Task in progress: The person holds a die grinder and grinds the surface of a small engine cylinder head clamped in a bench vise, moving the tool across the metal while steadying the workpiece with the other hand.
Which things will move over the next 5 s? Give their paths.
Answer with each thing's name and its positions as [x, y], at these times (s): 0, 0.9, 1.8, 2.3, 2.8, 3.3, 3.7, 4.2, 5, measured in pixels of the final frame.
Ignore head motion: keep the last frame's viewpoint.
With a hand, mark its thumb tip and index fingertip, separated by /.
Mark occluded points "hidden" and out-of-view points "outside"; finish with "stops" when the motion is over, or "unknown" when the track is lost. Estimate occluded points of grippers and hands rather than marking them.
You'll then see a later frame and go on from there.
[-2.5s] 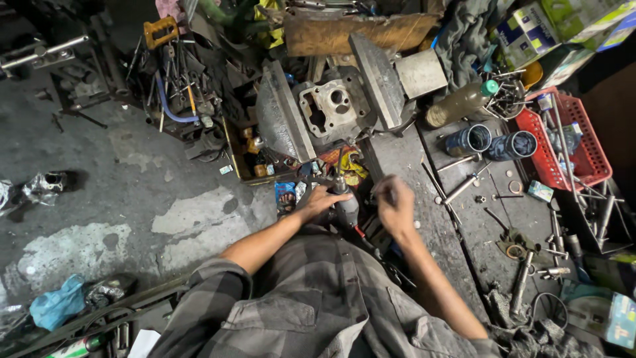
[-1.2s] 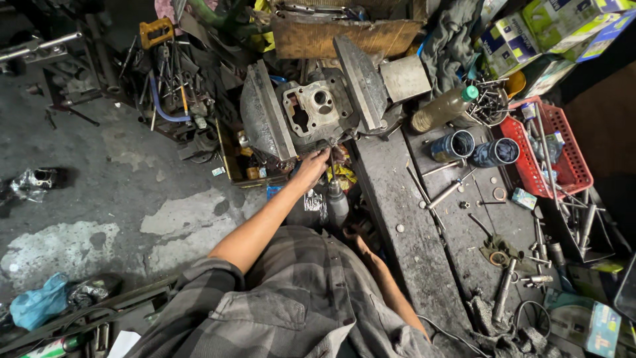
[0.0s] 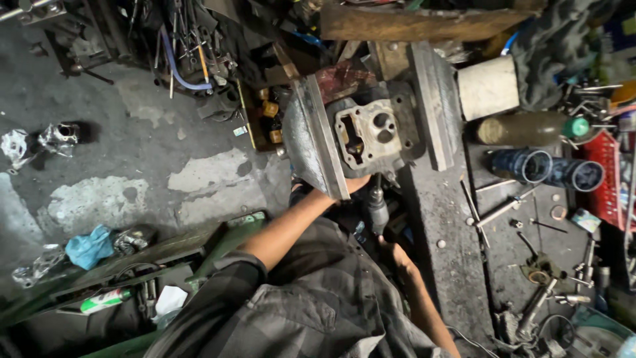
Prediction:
left hand: [370, 148]/[371, 139] [329, 231]/[324, 225] [368, 143]/[369, 145] [375, 141]/[383, 145] [378, 143]/[387, 147] [375, 138]/[390, 143] [367, 135]/[385, 139] [368, 124]/[387, 136] [367, 120]/[392, 119]
right hand: [377, 235]/[371, 244] [374, 228]/[372, 231] unknown

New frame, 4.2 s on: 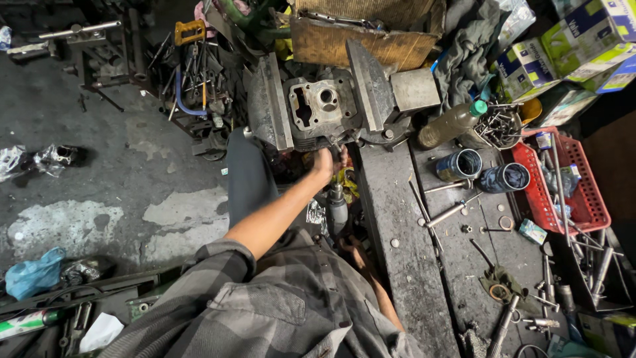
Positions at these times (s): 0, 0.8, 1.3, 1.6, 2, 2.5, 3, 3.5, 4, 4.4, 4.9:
left hand: [330, 133]/[346, 144] [327, 125]/[350, 130] [331, 128]/[360, 135] [331, 126]/[356, 135] [325, 140]/[347, 148] [332, 145]/[346, 149] [335, 154]/[340, 153] [334, 159]/[335, 152] [332, 170]/[333, 162] [339, 212]/[341, 196] [335, 214]/[335, 199]

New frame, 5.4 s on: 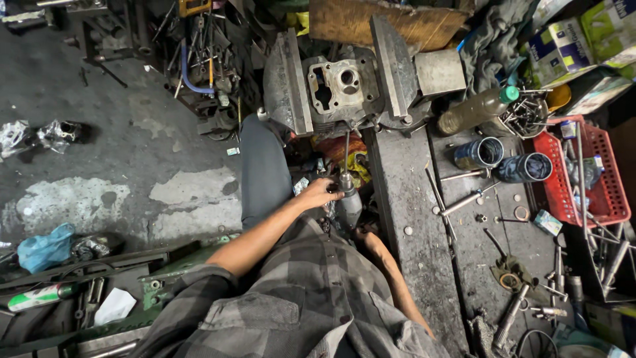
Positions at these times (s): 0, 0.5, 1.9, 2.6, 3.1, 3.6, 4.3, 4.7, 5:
right hand: [350, 224]/[351, 223] [350, 227]/[350, 228] [354, 224]/[354, 223] [352, 230]/[359, 224] [348, 224]/[354, 223] [346, 221]/[351, 216] [350, 219]/[351, 213] [351, 217]/[357, 210] [351, 217]/[360, 211]

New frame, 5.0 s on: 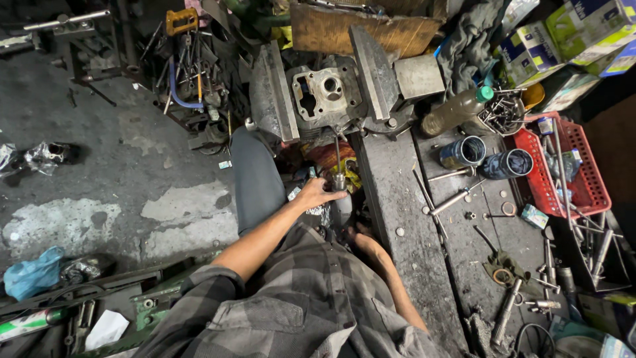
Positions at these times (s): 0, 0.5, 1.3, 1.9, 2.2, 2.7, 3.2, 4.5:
right hand: [344, 222]/[352, 216] [342, 223]/[353, 217] [342, 219]/[347, 218] [333, 226]/[353, 223] [340, 222]/[344, 234] [337, 221]/[336, 232] [356, 219]/[345, 211] [343, 220]/[346, 224]

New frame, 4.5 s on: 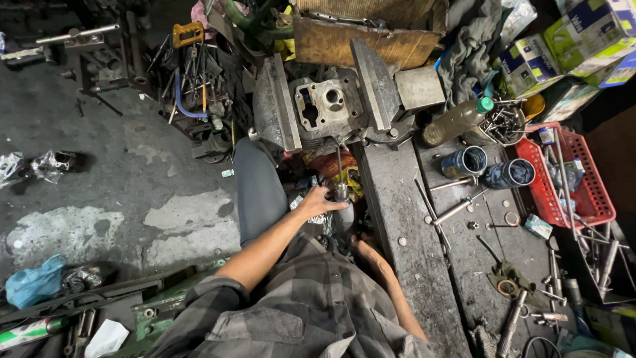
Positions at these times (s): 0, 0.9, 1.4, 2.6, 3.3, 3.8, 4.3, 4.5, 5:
left hand: [348, 206]/[338, 197] [350, 204]/[346, 194] [349, 206]/[341, 195] [347, 203]/[342, 194] [349, 204]/[341, 192] [343, 206]/[339, 196] [341, 175]/[344, 164] [338, 149]/[352, 151] [341, 140]/[353, 148]
right hand: [345, 229]/[348, 233] [348, 231]/[347, 240] [346, 232]/[352, 236] [342, 228]/[350, 227] [345, 230]/[351, 228] [347, 243]/[341, 247] [338, 244]/[337, 251] stops

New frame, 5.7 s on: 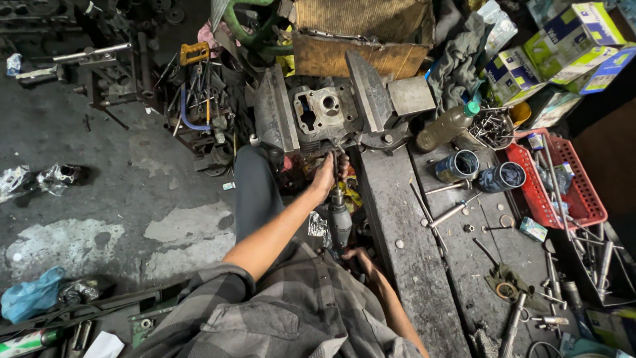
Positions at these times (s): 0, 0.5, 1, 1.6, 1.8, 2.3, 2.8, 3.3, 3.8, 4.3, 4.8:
left hand: [333, 143]/[351, 153] [331, 144]/[352, 150] [332, 140]/[354, 149] [337, 144]/[355, 146] [338, 146]/[356, 148] [333, 144]/[354, 149] [331, 145]/[352, 151] [334, 150]/[345, 157] [335, 157]/[344, 163] [332, 156]/[344, 160] [340, 161]/[342, 158]

